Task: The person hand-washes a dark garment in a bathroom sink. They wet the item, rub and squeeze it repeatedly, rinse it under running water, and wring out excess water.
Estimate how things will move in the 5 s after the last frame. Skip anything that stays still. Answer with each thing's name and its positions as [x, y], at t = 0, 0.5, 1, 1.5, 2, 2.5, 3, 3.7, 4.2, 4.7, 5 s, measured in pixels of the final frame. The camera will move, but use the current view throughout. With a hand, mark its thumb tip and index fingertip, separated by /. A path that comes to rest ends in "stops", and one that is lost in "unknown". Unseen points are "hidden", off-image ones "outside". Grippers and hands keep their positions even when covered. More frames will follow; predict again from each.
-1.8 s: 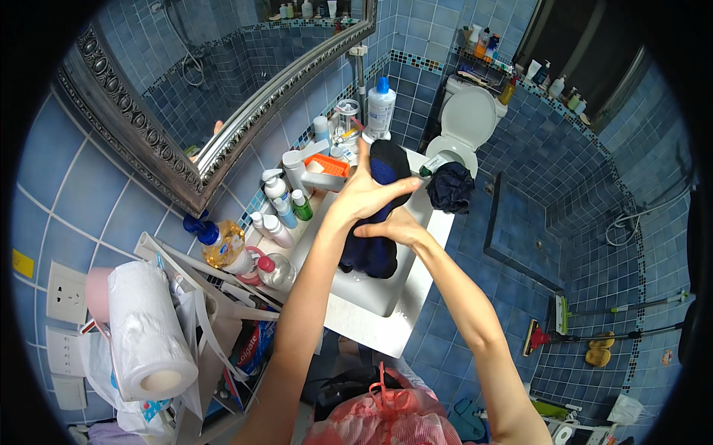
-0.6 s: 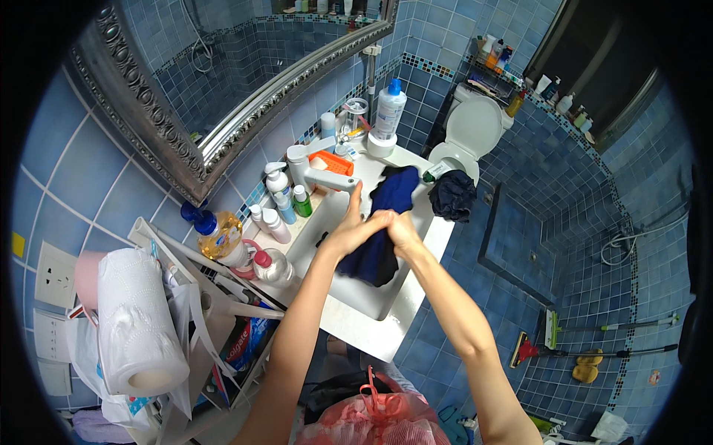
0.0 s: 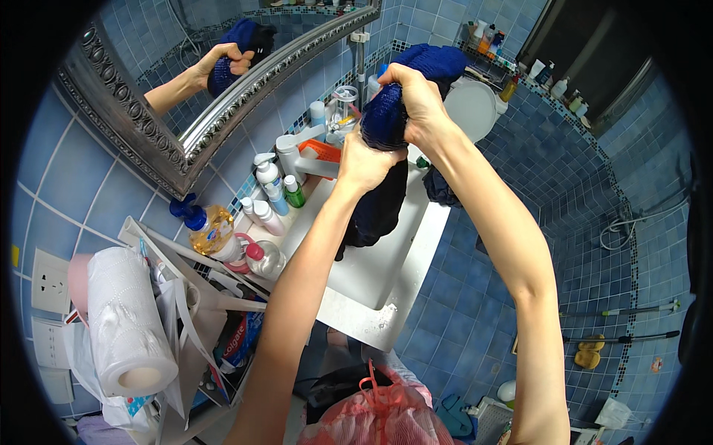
blue and black knit garment with white stripes: [390, 133] [383, 192] [407, 174] [401, 184] [384, 196] [395, 184] [397, 151] [400, 154] [404, 159] [425, 130] [425, 136]
left hand: [405, 150]/[392, 128] [397, 168]/[393, 175] [426, 135]/[406, 120] [419, 203]/[401, 177] [394, 182]/[384, 178] [422, 177]/[381, 138] [414, 188]/[372, 144] [401, 208]/[349, 167] [409, 193]/[398, 178] [399, 224]/[389, 217] [377, 199]/[369, 196]
right hand: [382, 78]/[385, 87] [398, 223]/[379, 177] [411, 151]/[403, 129] [391, 152]/[390, 142] [404, 190]/[389, 174] [389, 184]/[384, 167] [380, 155]/[379, 139] [405, 136]/[399, 129] [411, 134]/[399, 133] [462, 85]/[443, 86] [468, 89]/[452, 92]

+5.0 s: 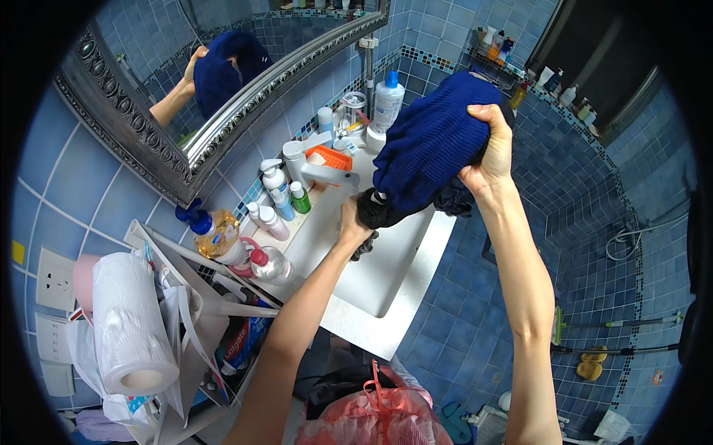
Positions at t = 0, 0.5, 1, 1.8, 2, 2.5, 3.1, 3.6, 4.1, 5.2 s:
blue and black knit garment with white stripes: [432, 147] [411, 181] [392, 219] [412, 167] [406, 174] [417, 189] [397, 237] [371, 246] [374, 249] [377, 241]
left hand: [383, 208]/[376, 204] [372, 248]/[367, 246] [369, 272]/[353, 258] [347, 217]/[353, 207] [346, 218]/[355, 207] [363, 261]/[362, 255] [344, 222]/[348, 227] [366, 208]/[381, 221] [363, 261]/[370, 245] [372, 251]/[347, 204]
right hand: [476, 100]/[460, 103] [422, 165]/[415, 160] [385, 232]/[384, 214] [413, 175]/[410, 155] [406, 185]/[403, 167] [439, 176]/[430, 174] [428, 209]/[405, 208] [373, 291]/[377, 246] [437, 206]/[425, 226] [400, 227]/[397, 206]

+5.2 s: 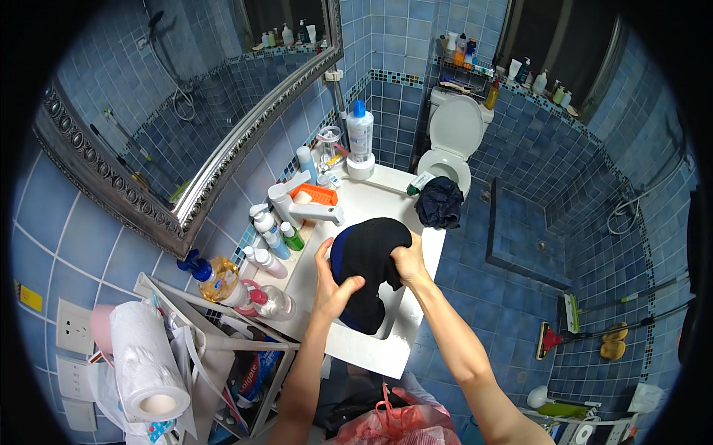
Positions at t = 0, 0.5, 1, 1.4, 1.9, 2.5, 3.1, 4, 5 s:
blue and black knit garment with white stripes: [365, 267] [361, 259] [386, 263] [386, 276] [372, 264] [368, 276] [374, 277] [372, 281] [404, 181]
left hand: [361, 277]/[332, 237] [362, 255]/[343, 233] [385, 291]/[372, 274] [361, 260]/[377, 213] [351, 230]/[358, 225] [378, 230]/[388, 219] [396, 206]/[385, 204] [396, 219]/[387, 220] [392, 245]/[373, 207]
right hand: [386, 250]/[381, 231] [423, 236]/[412, 255] [403, 244]/[384, 245] [414, 260]/[377, 237] [408, 263]/[373, 253] [385, 256]/[363, 255] [373, 231]/[375, 233] [371, 265]/[374, 254] [418, 186]/[370, 191]

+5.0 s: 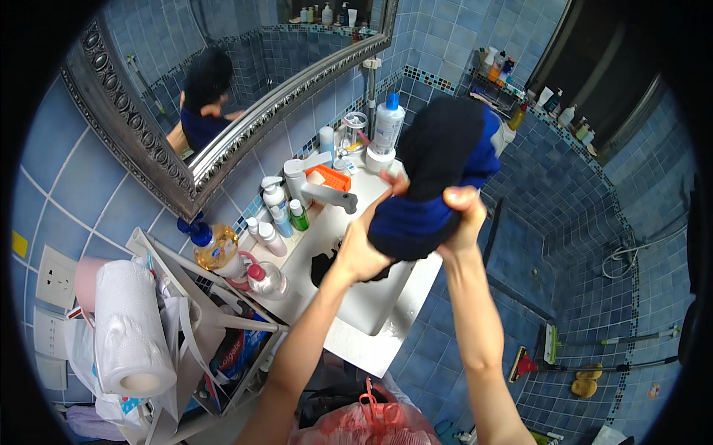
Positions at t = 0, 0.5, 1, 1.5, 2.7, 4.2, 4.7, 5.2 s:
blue and black knit garment with white stripes: [432, 184] [391, 239] [387, 244] [401, 210] [384, 221] [399, 206] [407, 213] [412, 227]
left hand: [405, 245]/[392, 203] [377, 264]/[380, 261] [385, 269]/[372, 238] [398, 246]/[378, 210] [361, 249]/[351, 225] [385, 245]/[382, 228] [358, 258]/[354, 257] [347, 235]/[352, 231]
right hand: [449, 192]/[397, 186] [418, 185]/[392, 200] [389, 238]/[378, 224] [403, 204]/[394, 208] [385, 211]/[374, 216] [431, 179]/[407, 176] [450, 174]/[424, 167] [454, 190]/[423, 187]

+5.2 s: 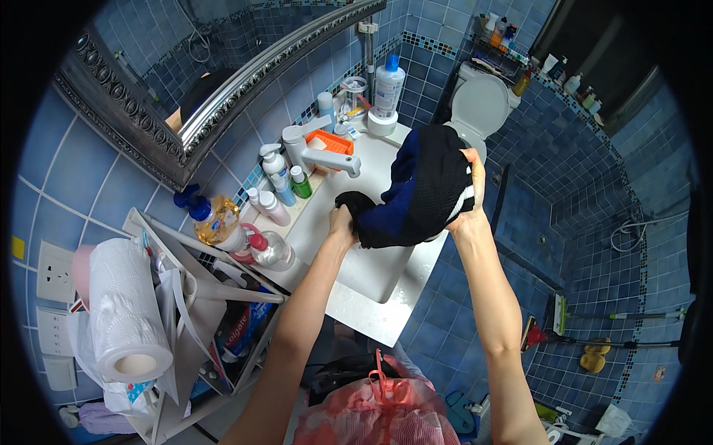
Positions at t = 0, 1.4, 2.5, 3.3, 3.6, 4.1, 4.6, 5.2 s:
blue and black knit garment with white stripes: [421, 189] [420, 198] [392, 226] [381, 219] [374, 210] [375, 218] [425, 198] [407, 214]
left hand: [354, 201]/[359, 197] [358, 213]/[362, 207] [357, 220]/[346, 206] [355, 229]/[369, 193] [343, 201]/[367, 169] [364, 188]/[366, 184] [395, 268]/[375, 219] [364, 199]/[356, 187]
right hand: [463, 147]/[431, 145] [462, 178]/[425, 160] [412, 215]/[392, 211] [485, 188]/[443, 197] [411, 181]/[367, 185] [380, 225]/[376, 215] [466, 194]/[447, 174] [460, 210]/[436, 197]

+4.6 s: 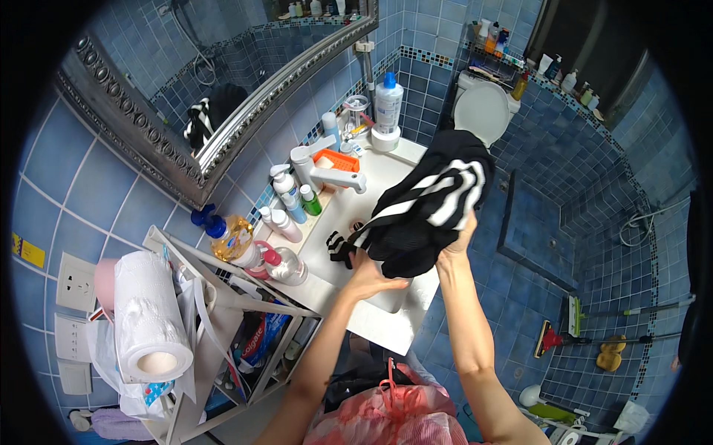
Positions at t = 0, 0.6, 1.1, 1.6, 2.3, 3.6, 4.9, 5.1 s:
blue and black knit garment with white stripes: [426, 209] [410, 226] [388, 237] [394, 240] [399, 251] hidden hidden hidden
left hand: [402, 279]/[380, 233] [367, 214]/[359, 203] [359, 236]/[369, 229] [367, 227]/[372, 213] [383, 252]/[390, 247] [354, 232]/[353, 237] [307, 142]/[316, 141] [312, 192]/[325, 184]
right hand: [463, 202]/[444, 184] [461, 218]/[437, 208] [422, 218]/[423, 217] [422, 227]/[395, 225] [417, 236]/[398, 233] unknown

